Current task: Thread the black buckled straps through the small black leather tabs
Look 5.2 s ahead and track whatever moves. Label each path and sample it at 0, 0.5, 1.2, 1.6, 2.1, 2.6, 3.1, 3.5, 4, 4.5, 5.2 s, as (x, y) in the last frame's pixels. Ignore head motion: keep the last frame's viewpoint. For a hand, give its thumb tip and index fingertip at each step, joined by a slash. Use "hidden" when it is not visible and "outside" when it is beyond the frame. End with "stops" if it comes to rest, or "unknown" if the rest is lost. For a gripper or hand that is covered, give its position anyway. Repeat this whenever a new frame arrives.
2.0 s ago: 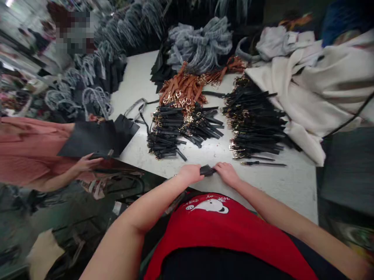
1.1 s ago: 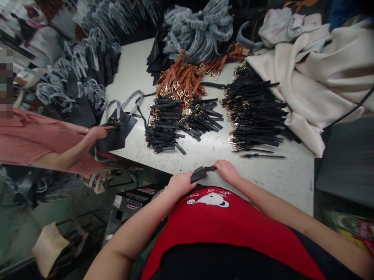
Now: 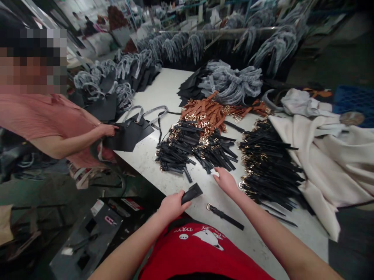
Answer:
black flat hose nozzle: (192, 194) (181, 195) (200, 191) (199, 192) (204, 193) (213, 192) (203, 195) (203, 191) (195, 195) (204, 200) (205, 197)
black buckled strap: hidden (210, 169) (216, 187) (216, 188) (218, 189) (220, 188) (218, 189) (217, 189) (217, 191) (218, 194) (219, 194)
left hand: (190, 203)/(184, 198) (179, 205)/(175, 200) (201, 198)/(194, 193) (201, 199)/(193, 194) (206, 202)/(197, 194) (213, 199)/(205, 191) (203, 203)/(194, 196) (204, 199)/(195, 193) (197, 202)/(188, 197) (206, 208)/(197, 200) (208, 202)/(198, 195)
right hand: (215, 176)/(214, 170) (212, 173)/(209, 171) (211, 192)/(208, 187) (211, 192)/(209, 188) (217, 191)/(214, 187) (217, 190)/(214, 187) (218, 190)/(215, 187) (218, 191)/(214, 187) (218, 192)/(216, 190) (220, 196)/(217, 192) (220, 195)/(217, 192)

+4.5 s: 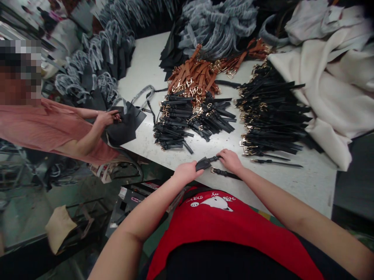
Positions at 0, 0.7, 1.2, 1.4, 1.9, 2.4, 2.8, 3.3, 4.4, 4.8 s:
black flat hose nozzle: (202, 164) (203, 162) (210, 158) (200, 162) (196, 168) (196, 167) (196, 167) (197, 167) (212, 159) (210, 159)
left hand: (205, 170)/(196, 166) (206, 165)/(197, 161) (210, 163)/(201, 160) (202, 167)/(194, 163) (198, 175)/(192, 170) (196, 174)/(191, 171) (196, 174)/(191, 171) (198, 174)/(192, 170) (213, 164)/(204, 161) (212, 162)/(202, 159)
right hand: (220, 158)/(217, 156) (220, 158)/(218, 156) (219, 159)/(217, 157) (219, 159)/(217, 157) (211, 160)/(215, 158) (212, 160)/(213, 158) (212, 160)/(213, 159) (214, 163)/(210, 161) (222, 161)/(219, 159) (222, 161)/(219, 158)

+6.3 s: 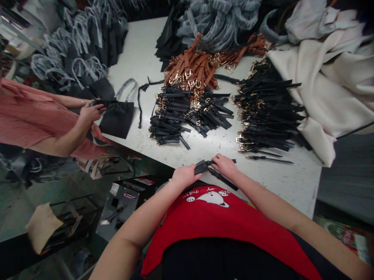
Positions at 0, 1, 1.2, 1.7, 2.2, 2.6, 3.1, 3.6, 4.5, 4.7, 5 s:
black flat hose nozzle: (200, 167) (210, 163) (216, 163) (202, 160) (188, 166) (183, 166) (178, 162) (182, 156) (195, 156) (193, 156) (198, 153)
black buckled strap: (223, 180) (223, 180) (223, 180) (223, 180) (217, 175) (218, 164) (262, 134) hidden hidden hidden hidden
black buckled strap: (220, 162) (220, 161) (223, 160) (221, 159) (217, 169) (218, 160) (263, 129) hidden hidden hidden hidden
black buckled strap: hidden hidden hidden hidden hidden hidden hidden (208, 119) (208, 151) stops
left hand: (201, 175)/(194, 170) (212, 170)/(204, 164) (214, 170)/(206, 164) (203, 168)/(194, 163) (187, 174)/(184, 169) (181, 174)/(180, 167) (176, 172)/(176, 162) (179, 166)/(179, 158) (195, 163)/(188, 159) (196, 161)/(189, 156) (199, 158)/(193, 154)
right hand: (214, 165)/(214, 163) (221, 161)/(218, 160) (222, 161)/(219, 160) (223, 159)/(220, 158) (226, 178)/(226, 175) (228, 165)/(224, 164) (275, 125)/(279, 117) (207, 119)/(208, 116) (208, 152)/(205, 150) stops

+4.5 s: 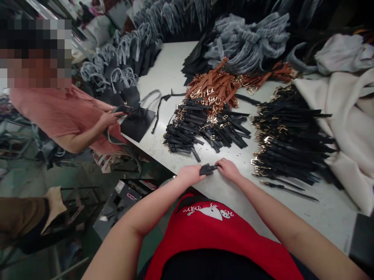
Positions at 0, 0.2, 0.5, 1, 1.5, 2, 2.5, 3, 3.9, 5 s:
black flat hose nozzle: (205, 170) (203, 169) (209, 167) (208, 167) (212, 166) (202, 168) (202, 168) (209, 165) (198, 175) (210, 170)
left hand: (204, 176)/(197, 171) (205, 175)/(199, 169) (209, 173)/(203, 167) (208, 172)/(202, 167) (210, 171)/(203, 166) (202, 175)/(195, 170) (201, 174)/(195, 169) (209, 171)/(203, 165) (195, 183)/(190, 177) (210, 176)/(202, 170)

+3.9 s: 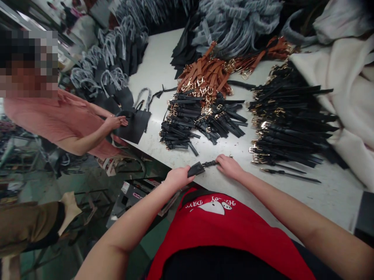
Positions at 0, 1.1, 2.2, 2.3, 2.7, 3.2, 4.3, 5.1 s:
black flat hose nozzle: (196, 170) (208, 163) (201, 169) (201, 171) (199, 172) (205, 171) (186, 167) (191, 166)
black buckled strap: (217, 162) (220, 161) (218, 161) (218, 162) (219, 161) (221, 165) (221, 173) (221, 173)
left hand: (193, 177)/(188, 172) (207, 169)/(200, 164) (201, 178)/(196, 172) (200, 179)/(194, 174) (199, 179)/(193, 174) (204, 180)/(199, 174) (185, 176)/(181, 172) (188, 175)/(185, 170)
right hand: (219, 164)/(217, 161) (220, 162)/(217, 161) (220, 162)/(217, 160) (220, 162)/(217, 161) (220, 161)/(218, 160) (222, 169)/(219, 166) (207, 143)/(206, 137) (199, 130)/(200, 124)

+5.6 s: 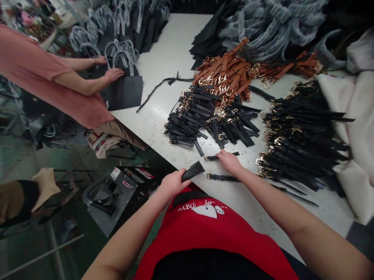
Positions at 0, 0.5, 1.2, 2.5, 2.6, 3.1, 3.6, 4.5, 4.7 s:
black flat hose nozzle: (192, 172) (201, 169) (203, 163) (225, 167) (219, 167) (224, 165) (216, 162) (208, 166) (209, 166)
black buckled strap: (222, 156) (223, 160) (224, 159) (230, 168) (227, 168) (229, 167) (227, 167) (225, 171) (226, 171)
left hand: (190, 181)/(186, 175) (201, 176)/(194, 171) (203, 170)/(196, 164) (221, 173)/(214, 166) (220, 173)/(213, 165) (221, 170)/(214, 162) (214, 167)/(206, 160) (206, 173)/(201, 167) (207, 173)/(202, 167)
right hand: (220, 159)/(217, 158) (218, 162)/(215, 155) (221, 161)/(218, 157) (228, 167)/(225, 165) (228, 167)/(225, 165) (227, 166)/(224, 164) (226, 167)/(223, 164) (221, 168)/(221, 167) (220, 170)/(219, 166)

